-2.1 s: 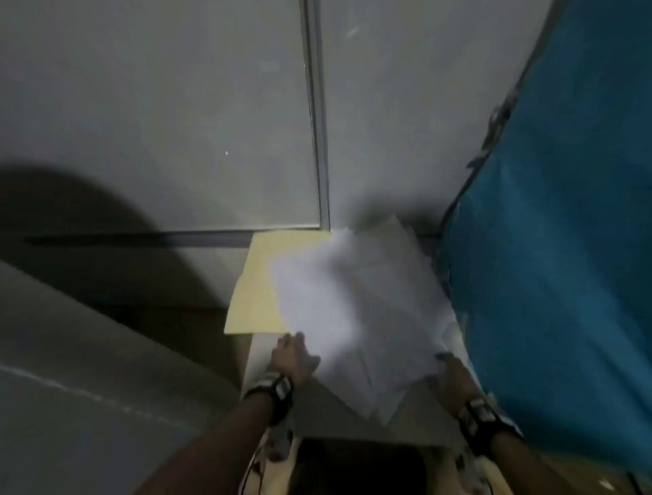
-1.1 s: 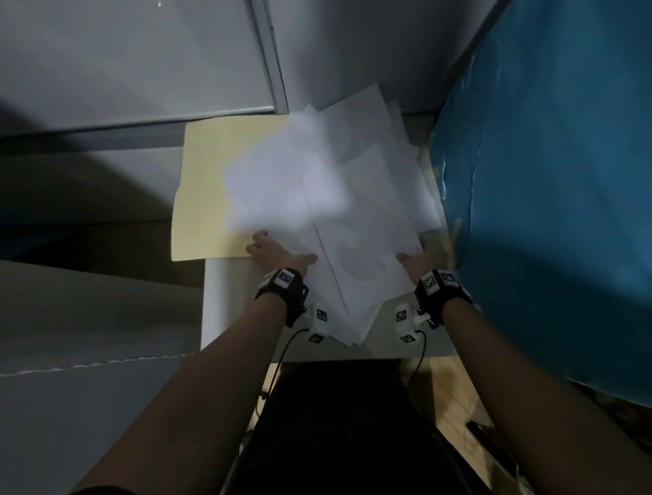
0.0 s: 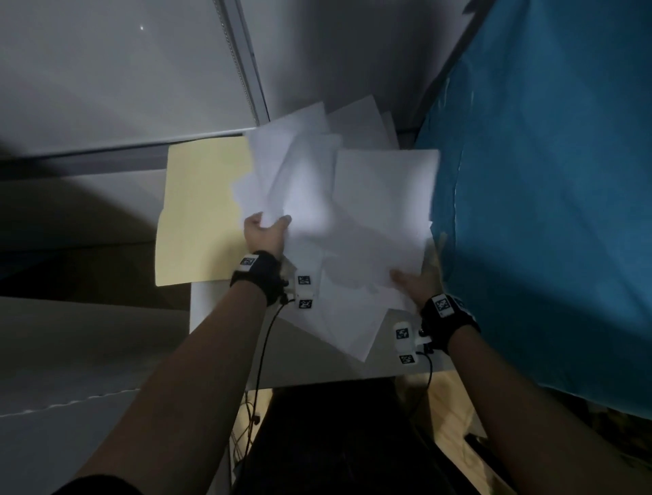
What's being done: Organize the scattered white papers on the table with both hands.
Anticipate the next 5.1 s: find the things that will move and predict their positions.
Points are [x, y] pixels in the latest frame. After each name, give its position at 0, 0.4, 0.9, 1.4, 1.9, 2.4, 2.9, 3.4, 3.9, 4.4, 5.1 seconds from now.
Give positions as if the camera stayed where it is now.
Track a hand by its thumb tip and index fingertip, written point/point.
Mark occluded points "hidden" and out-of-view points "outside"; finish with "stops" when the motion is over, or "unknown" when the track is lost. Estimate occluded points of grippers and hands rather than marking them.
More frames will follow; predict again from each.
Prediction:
stack of white papers: [344, 225] [313, 225] [320, 249] [311, 242] [308, 247] [309, 257] [315, 246] [327, 231] [315, 252] [310, 231] [324, 217]
left hand: [289, 219]/[270, 220] [243, 221]/[225, 209] [303, 263]/[273, 245] [271, 284]/[260, 271] [269, 288]/[256, 276] [282, 291]/[269, 280] [278, 282]/[269, 275] [277, 268]/[280, 261] [286, 269]/[255, 261] [286, 269]/[271, 255] [312, 227]/[289, 204]
right hand: [391, 272]/[400, 259] [390, 269]/[402, 252] [353, 265]/[356, 254] [376, 218]/[407, 189] [361, 243]/[403, 197] [354, 238]/[382, 228] [430, 175]/[424, 179] [416, 207]/[414, 219] [379, 283]/[365, 271] [351, 248]/[371, 224] [347, 232]/[368, 207]

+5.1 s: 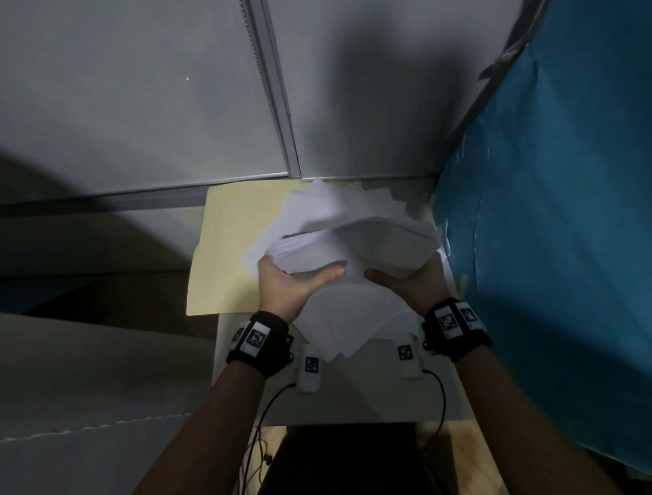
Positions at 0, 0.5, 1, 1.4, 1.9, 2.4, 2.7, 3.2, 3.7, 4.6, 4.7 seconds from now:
stack of white papers: [349, 260] [331, 295] [339, 289] [345, 277] [354, 279] [348, 294] [337, 294] [332, 274] [339, 261] [340, 258] [344, 256]
left hand: [337, 268]/[317, 246] [288, 306]/[273, 306] [305, 316]/[293, 307] [304, 313]/[266, 264] [280, 283]/[304, 296] [278, 295]/[288, 312] [309, 303]/[254, 297] [302, 303]/[289, 288] [322, 273]/[295, 255] [318, 260]/[294, 257] [320, 257]/[296, 250]
right hand: [370, 274]/[390, 251] [388, 289]/[417, 280] [397, 259]/[407, 250] [481, 222]/[482, 237] [408, 276]/[411, 276] [422, 303]/[425, 298] [386, 305]/[388, 301] [367, 291]/[387, 261] [367, 267]/[386, 241] [360, 263]/[373, 254] [363, 263]/[383, 240]

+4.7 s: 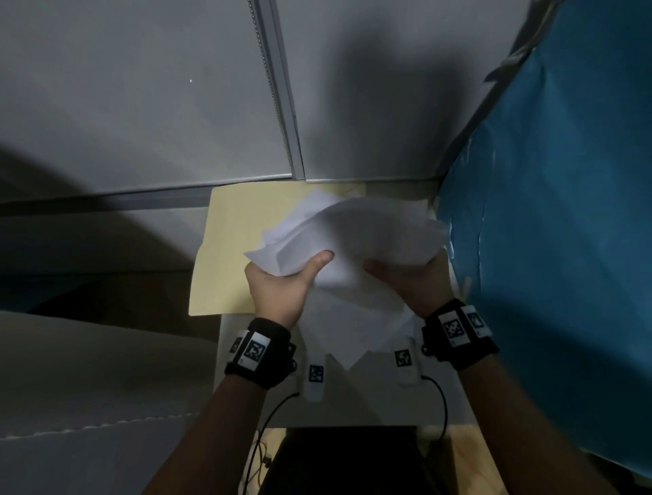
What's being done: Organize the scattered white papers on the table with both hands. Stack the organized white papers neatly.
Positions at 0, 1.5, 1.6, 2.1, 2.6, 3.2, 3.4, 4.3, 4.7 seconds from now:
stack of white papers: [349, 257] [334, 293] [336, 292] [345, 291] [358, 283] [370, 273] [367, 256] [361, 293] [353, 297]
left hand: [325, 258]/[302, 251] [298, 323]/[277, 324] [298, 323]/[279, 324] [310, 330]/[289, 312] [308, 329]/[290, 285] [306, 323]/[305, 311] [305, 322]/[307, 311] [309, 319]/[297, 310] [317, 327]/[295, 325]
right hand: [369, 265]/[389, 242] [387, 283]/[412, 279] [394, 274]/[408, 270] [409, 270]/[414, 266] [493, 238]/[486, 234] [553, 144]/[548, 144] [479, 171]/[488, 161] [408, 290]/[421, 290] [390, 298]/[399, 294]

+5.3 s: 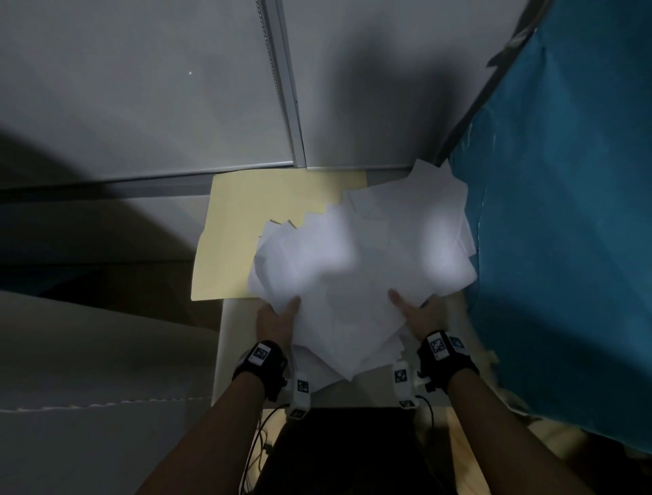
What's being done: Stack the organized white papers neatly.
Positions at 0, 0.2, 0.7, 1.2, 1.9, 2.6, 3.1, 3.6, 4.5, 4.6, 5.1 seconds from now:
stack of white papers: [346, 281] [345, 284] [334, 284] [329, 258] [339, 227] [354, 226] [337, 258] [331, 280] [324, 290] stops
left hand: [300, 294]/[287, 300] [295, 296]/[286, 303] [313, 301]/[297, 294] [304, 288]/[285, 270] [323, 243]/[275, 266] [336, 233]/[322, 237] unknown
right hand: [389, 292]/[404, 290] [407, 295]/[410, 294] [368, 303]/[379, 285] [353, 268]/[377, 266] [390, 245]/[409, 229] [384, 257]/[401, 249] [419, 248]/[426, 239] [375, 274]/[378, 277] [392, 277]/[441, 260] [385, 286]/[433, 263] [409, 248]/[439, 262]

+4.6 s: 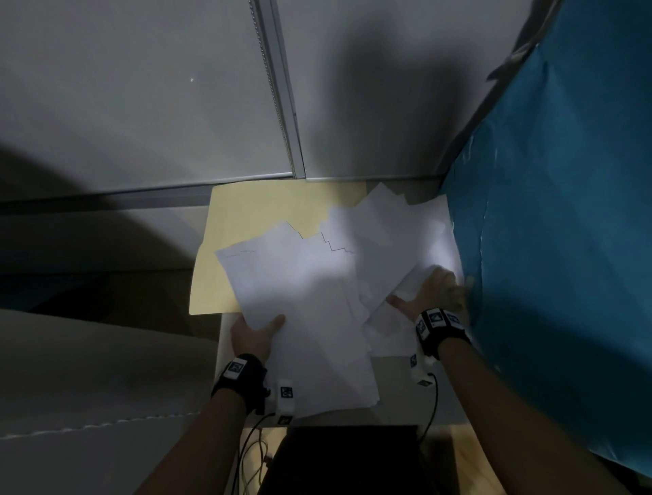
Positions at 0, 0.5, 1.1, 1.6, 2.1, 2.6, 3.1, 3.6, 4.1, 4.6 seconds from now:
stack of white papers: [323, 304] [322, 304] [334, 294] [341, 266] [331, 305] [333, 302] [326, 302] [328, 303] [339, 289] [329, 283]
left hand: [283, 317]/[268, 312] [282, 319]/[268, 314] [302, 322]/[259, 284] [303, 325]/[297, 313] [313, 333]/[288, 305] [295, 310]/[255, 305] [297, 332]/[282, 317] [301, 330]/[282, 315] [288, 294]/[293, 295] [310, 312]/[296, 293]
right hand: [384, 299]/[433, 275] [409, 260]/[439, 274] [455, 188]/[457, 187] [427, 192]/[432, 193] [374, 251]/[368, 260] [387, 309]/[394, 306] [389, 259]/[426, 255] [419, 244]/[427, 233] [371, 291]/[381, 271] [369, 289]/[402, 266]

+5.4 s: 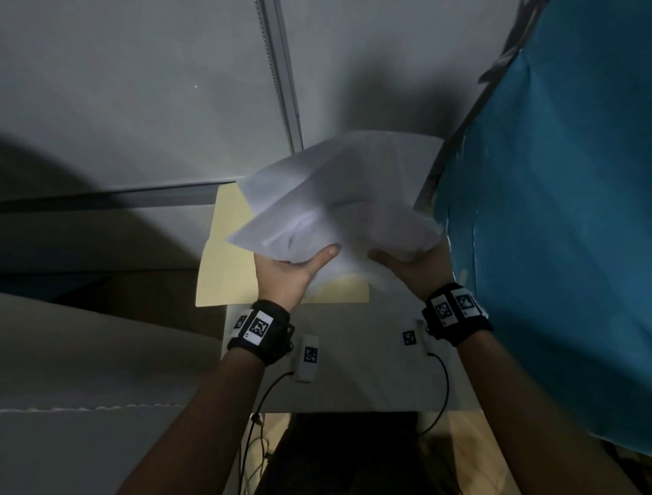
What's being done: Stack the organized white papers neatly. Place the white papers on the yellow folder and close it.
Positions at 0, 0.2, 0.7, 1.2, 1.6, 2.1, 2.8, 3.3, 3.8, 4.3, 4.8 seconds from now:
stack of white papers: [346, 214] [347, 222] [346, 228] [359, 236] [354, 237] [350, 251] [357, 227] [360, 250] [354, 292] [326, 264] [352, 253]
left hand: [335, 248]/[297, 227] [331, 242]/[297, 227] [338, 245]/[314, 224] [280, 206]/[301, 208] [285, 192]/[289, 197] [300, 204]/[287, 205] [341, 258]/[318, 247] [342, 264]/[320, 253] [335, 279]/[328, 274] [279, 265]/[259, 242] [316, 276]/[299, 268]
right hand: [376, 253]/[397, 227] [376, 250]/[393, 223] [360, 249]/[373, 228] [365, 257]/[383, 233] [371, 252]/[383, 232] [360, 268]/[377, 243] [367, 254]/[379, 237] [369, 269]/[380, 259] [385, 288]/[389, 288] [380, 261]/[393, 239] [380, 268]/[401, 262]

